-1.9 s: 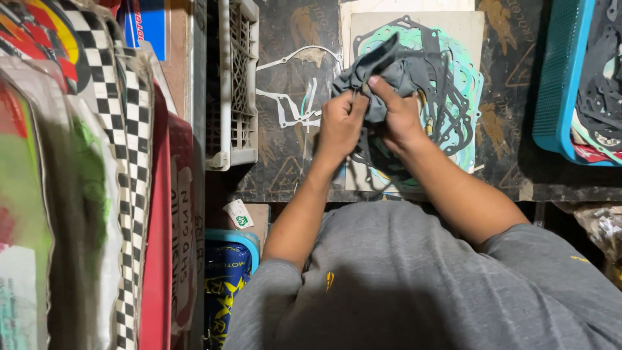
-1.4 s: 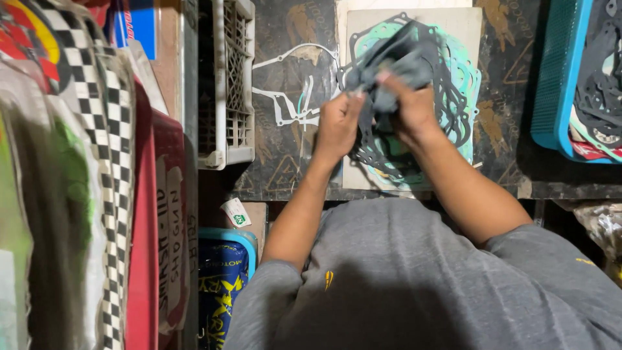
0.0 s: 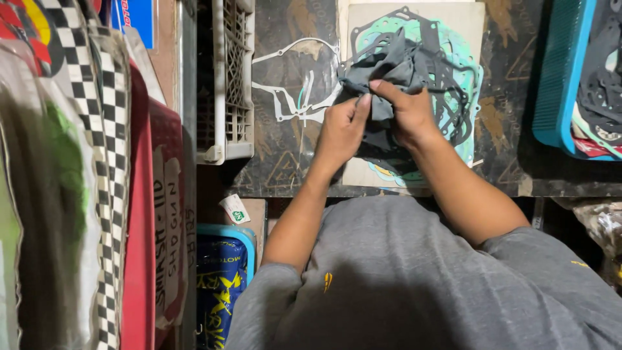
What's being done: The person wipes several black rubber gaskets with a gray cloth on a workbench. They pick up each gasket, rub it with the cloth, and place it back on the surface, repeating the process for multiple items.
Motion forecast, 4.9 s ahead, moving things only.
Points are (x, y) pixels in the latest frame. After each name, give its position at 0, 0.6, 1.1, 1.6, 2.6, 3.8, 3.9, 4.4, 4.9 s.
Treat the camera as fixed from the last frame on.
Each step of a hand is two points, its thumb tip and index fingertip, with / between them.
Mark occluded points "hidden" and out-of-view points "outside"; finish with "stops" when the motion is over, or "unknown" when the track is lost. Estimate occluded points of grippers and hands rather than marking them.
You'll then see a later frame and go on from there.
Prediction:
gray cloth: (387, 70) (396, 62) (389, 71) (379, 88) (393, 76) (409, 70) (396, 74) (388, 80) (385, 79)
black rubber gasket: (387, 126) (388, 128) (385, 130) (378, 124) (388, 126) (379, 129) (380, 128) (373, 141) (373, 142)
left hand: (365, 99)/(367, 126) (380, 108)/(388, 117) (372, 102)/(379, 107) (331, 88)/(334, 78) (374, 99)/(375, 108) (359, 104)/(359, 122) (363, 104)/(358, 116) (372, 109)/(365, 120) (369, 107)/(368, 114)
right hand: (370, 88)/(382, 72) (394, 69)/(387, 71) (399, 66)/(387, 76) (372, 92)/(381, 80) (402, 72)/(395, 77) (420, 57)/(416, 52) (382, 76)/(399, 66) (394, 74)/(396, 76) (389, 78)/(395, 75)

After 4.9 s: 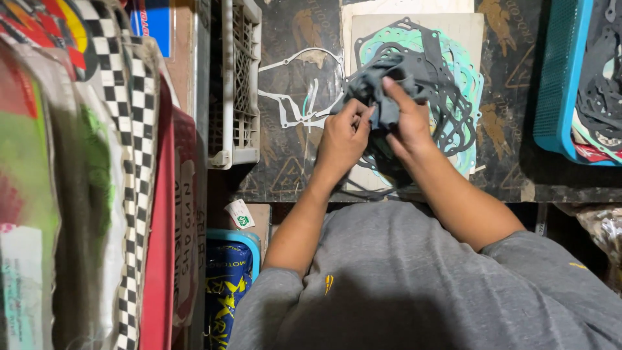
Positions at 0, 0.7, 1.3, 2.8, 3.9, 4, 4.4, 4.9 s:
gray cloth: (386, 86) (392, 87) (391, 88) (387, 86) (396, 123) (394, 125) (398, 134) (398, 134)
black rubber gasket: (374, 148) (382, 138) (379, 143) (377, 136) (348, 58) (350, 48) (377, 26) (397, 35)
left hand: (370, 114)/(370, 120) (359, 113)/(359, 126) (357, 106)/(365, 128) (362, 114)/(369, 134) (303, 68)/(323, 67) (302, 58)/(326, 59) (311, 36)/(335, 36) (309, 33)/(332, 28)
right hand: (390, 84)/(396, 81) (400, 81)/(392, 83) (405, 80)/(399, 77) (399, 73)/(388, 77) (401, 115)/(402, 126) (383, 129)/(385, 121) (429, 61)/(414, 59) (458, 56)/(447, 54)

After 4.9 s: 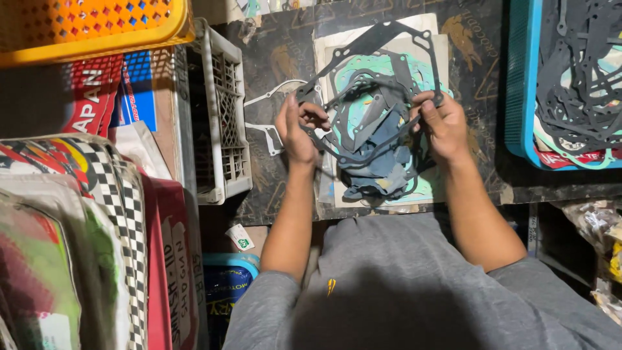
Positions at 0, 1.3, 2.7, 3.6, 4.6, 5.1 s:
gray cloth: (377, 160) (377, 160) (407, 138) (406, 140) (431, 131) (449, 133)
black rubber gasket: (369, 89) (483, 67) hidden hidden hidden hidden
left hand: (287, 98)/(308, 88) (444, 114)/(457, 105) (349, 156)/(349, 141) (355, 149)/(351, 140) (368, 155)/(364, 145) (404, 147)/(403, 124)
right hand: (427, 102)/(418, 98) (463, 115)/(460, 109) (402, 134)/(413, 105) (401, 131)/(411, 101) (459, 111)/(473, 97) (478, 113)/(500, 101)

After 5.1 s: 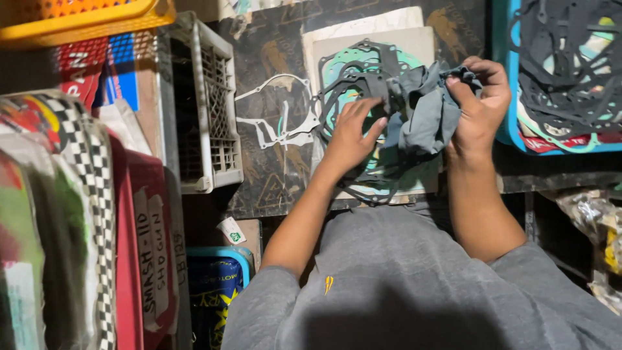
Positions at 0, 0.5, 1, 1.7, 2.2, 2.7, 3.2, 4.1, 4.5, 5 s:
gray cloth: (426, 109) (447, 107) (416, 128) (409, 128) (397, 144) (409, 129) (396, 116) (394, 85) (398, 89) (388, 94)
black rubber gasket: (367, 131) (367, 120) (367, 120) (352, 124) (353, 118) (339, 89) (336, 82) (345, 78) (362, 70) (333, 61)
left hand: (383, 122)/(381, 100) (402, 132)/(416, 108) (377, 136)/(375, 121) (374, 134)/(372, 119) (373, 126)/(372, 112) (364, 128)/(353, 105) (364, 127)/(364, 100) (369, 120)/(372, 98) (373, 132)/(372, 128) (342, 108)/(338, 104)
right hand: (451, 85)/(471, 71) (477, 90)/(495, 82) (388, 122)/(396, 106) (381, 124)/(388, 105) (386, 116)/(392, 92) (427, 87)/(432, 78) (443, 94)/(402, 77) (379, 93)/(386, 89) (402, 84)/(390, 85) (405, 98)/(396, 84)

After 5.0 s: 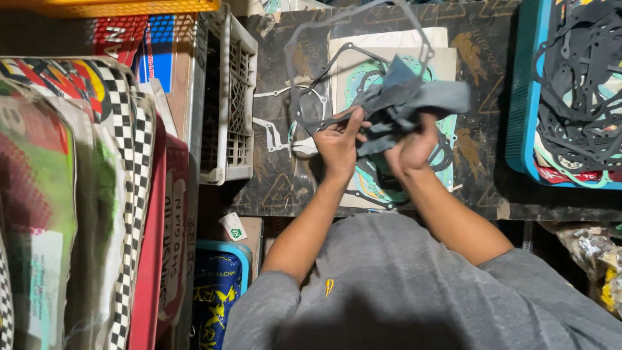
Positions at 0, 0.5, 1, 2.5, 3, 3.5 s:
gray cloth: (408, 102) (396, 113) (397, 113) (414, 107) (403, 109) (409, 109)
black rubber gasket: (358, 63) (346, 71) (358, 77) (372, 83) stops
left hand: (361, 111)/(357, 107) (357, 112)/(353, 108) (369, 122)/(364, 120) (377, 126)/(372, 124) (376, 124)/(372, 121) (369, 132)/(367, 126)
right hand: (424, 108)/(416, 93) (411, 110)/(398, 110) (400, 115)/(393, 117) (425, 104)/(415, 101) (400, 115)/(402, 112) (417, 108)/(412, 104)

